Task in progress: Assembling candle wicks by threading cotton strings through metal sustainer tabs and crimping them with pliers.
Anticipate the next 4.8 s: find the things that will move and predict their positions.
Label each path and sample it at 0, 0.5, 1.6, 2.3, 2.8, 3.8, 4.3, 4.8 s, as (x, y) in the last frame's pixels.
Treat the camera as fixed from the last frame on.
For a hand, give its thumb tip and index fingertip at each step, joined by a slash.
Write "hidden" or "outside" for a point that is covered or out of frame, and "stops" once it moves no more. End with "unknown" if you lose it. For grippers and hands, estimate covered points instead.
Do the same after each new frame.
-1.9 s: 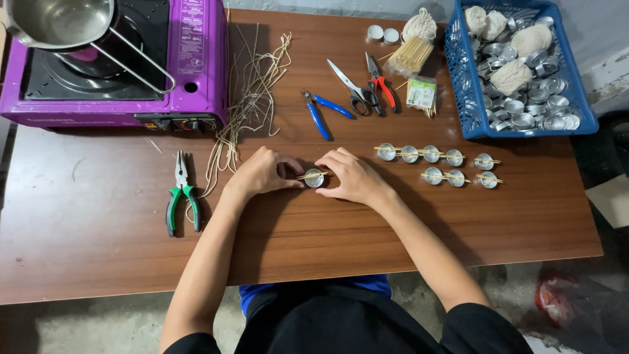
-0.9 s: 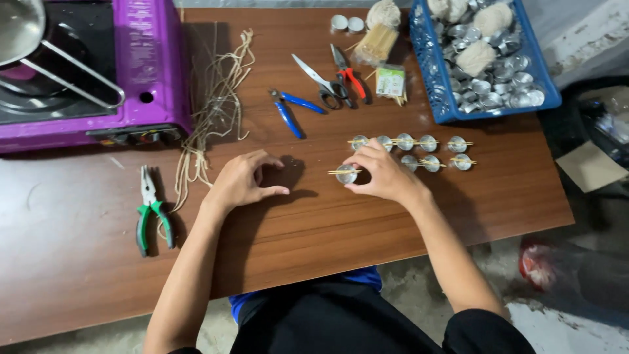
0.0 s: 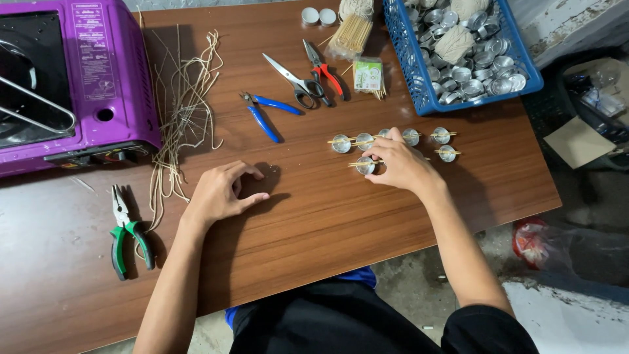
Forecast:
empty metal tealight cup: hidden hidden hidden hidden hidden (416, 95) (291, 194) (276, 206)
left hand: (264, 198)/(258, 178) (263, 199)/(256, 182) (262, 200)/(256, 181) (264, 197)/(259, 182) (262, 195)/(257, 183) (263, 189)/(257, 176) (230, 157)/(221, 142) (216, 151)/(217, 146)
right hand: (368, 179)/(367, 160) (370, 181)/(369, 161) (374, 185)/(376, 157) (479, 80)/(473, 70) (479, 81)/(479, 72) (410, 105)/(411, 83) (288, 209)/(283, 179) (279, 213)/(271, 184)

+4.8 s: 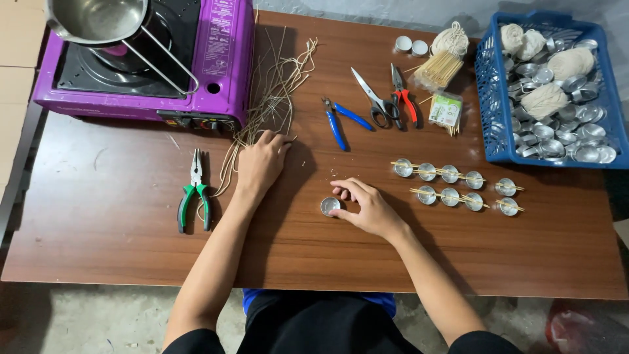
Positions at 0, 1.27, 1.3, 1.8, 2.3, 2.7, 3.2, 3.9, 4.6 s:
thin waxed wick strand: hidden hidden hidden hidden hidden (296, 146) (289, 138) (287, 139) (284, 134)
left hand: (287, 147)/(288, 143) (264, 141)/(267, 133) (265, 141)/(268, 132) (272, 148)/(282, 142) (277, 144)/(275, 133) (283, 154)/(288, 149) (279, 144)/(283, 137) (273, 140)/(263, 130) (275, 136)/(272, 129)
right hand: (332, 213)/(332, 185) (324, 206)/(325, 184) (324, 206)/(325, 184) (325, 206)/(326, 185) (326, 203)/(327, 182) (309, 153)/(312, 138) (306, 130)/(305, 127) (307, 125)/(304, 116) (300, 134)/(296, 121)

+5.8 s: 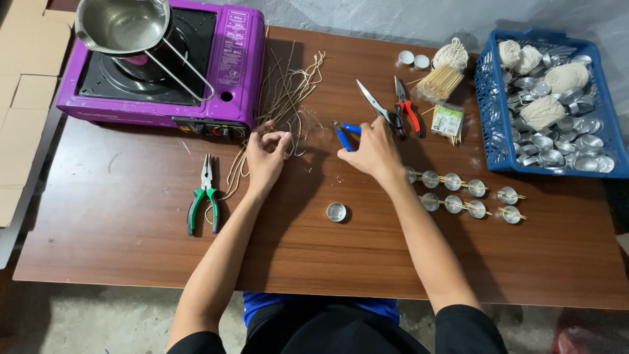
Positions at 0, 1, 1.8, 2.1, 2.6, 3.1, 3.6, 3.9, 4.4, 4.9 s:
blue-handled wire cutters: (345, 133) (344, 164) (342, 168) (339, 166) (335, 157) (331, 159) (332, 158) (340, 158) (354, 176) (355, 181)
left hand: (288, 135)/(272, 124) (285, 135)/(271, 124) (285, 135)/(271, 124) (286, 135)/(272, 124) (291, 138)/(272, 126) (299, 140)/(272, 123) (295, 142)/(272, 126) (295, 141)/(270, 120) (290, 147)/(284, 132) (305, 151)/(306, 148)
right hand: (344, 153)/(363, 135) (341, 161)/(337, 176) (337, 163)/(333, 177) (335, 162)/(334, 178) (331, 163)/(335, 177) (329, 166)/(333, 172) (331, 164)/(334, 172) (339, 167)/(344, 165) (352, 184)/(355, 173) (348, 192)/(354, 175)

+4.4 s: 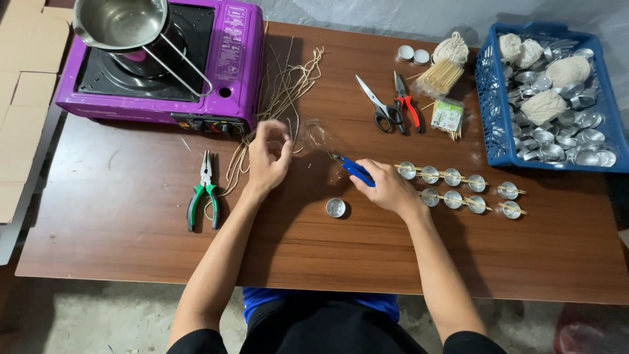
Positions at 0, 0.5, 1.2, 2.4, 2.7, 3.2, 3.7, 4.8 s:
blue-handled wire cutters: (353, 168) (351, 173) (342, 116) stops
left hand: (289, 142)/(284, 126) (305, 146)/(306, 143) (284, 131)/(289, 123) (277, 127)/(275, 114) (280, 129)/(281, 118) (285, 130)/(287, 121) (281, 129)/(283, 118) (323, 177)/(323, 158)
right hand: (352, 179)/(355, 168) (347, 187)/(353, 169) (337, 131)/(357, 108) (321, 97)/(319, 93) (330, 88)/(322, 89) (324, 98)/(319, 97) (321, 94)/(316, 87) (344, 174)/(341, 163)

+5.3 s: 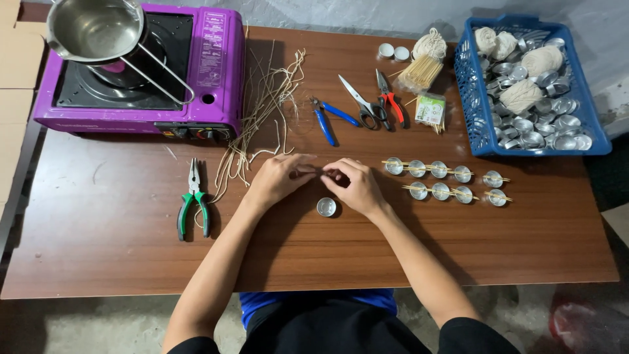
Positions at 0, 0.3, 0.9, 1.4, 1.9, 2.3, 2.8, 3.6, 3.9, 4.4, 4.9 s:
wooden toothpick: hidden hidden hidden hidden hidden (439, 128) (402, 140) (402, 140) (402, 140) (402, 140) (395, 139)
wooden toothpick: hidden hidden hidden hidden hidden hidden hidden (442, 131) (449, 132) (409, 138) (397, 138)
left hand: (315, 178)/(316, 158) (315, 178)/(318, 160) (311, 177)/(311, 161) (298, 192)/(302, 188) stops
right hand: (323, 177)/(323, 171) (326, 173)/(324, 171) (337, 164)/(337, 166) (447, 126)/(447, 130) (435, 133)/(438, 132) (443, 137)/(442, 137) (421, 147)/(424, 141) (447, 142)/(452, 144) (459, 144)/(467, 143) (426, 147)/(423, 148) (402, 150)/(404, 150)

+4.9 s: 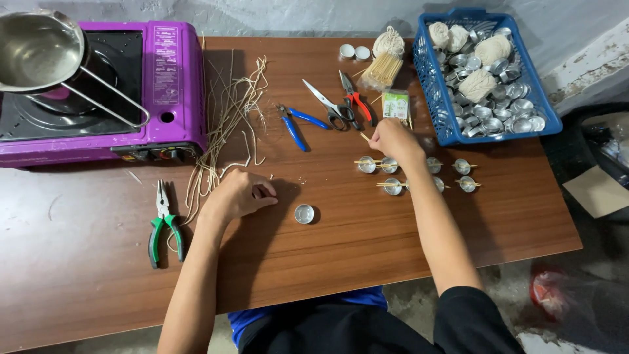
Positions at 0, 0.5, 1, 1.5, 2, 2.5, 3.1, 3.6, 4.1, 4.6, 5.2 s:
wooden toothpick: (365, 138) (354, 137) hidden hidden hidden hidden hidden hidden hidden hidden (301, 170)
wooden toothpick: (367, 137) (356, 136) hidden hidden hidden hidden hidden hidden hidden hidden (302, 168)
left hand: (272, 205)/(273, 196) (280, 187)/(279, 181) (304, 186)/(301, 174) (304, 182)/(301, 176) (300, 179)/(293, 171) (299, 178)/(292, 170) (299, 180)/(292, 171) (297, 176)/(289, 170) (298, 176)/(292, 171) (299, 179)/(293, 173) (282, 198)/(277, 190)
right hand: (373, 147)/(374, 148) (359, 150)/(363, 146) (309, 199)/(312, 195) (303, 189)/(303, 187) (300, 189)/(299, 181) (298, 188)/(298, 186) (297, 187)/(295, 184) (296, 187)/(291, 178) (296, 186)/(296, 177) (299, 186)/(298, 174) (306, 174)/(304, 170)

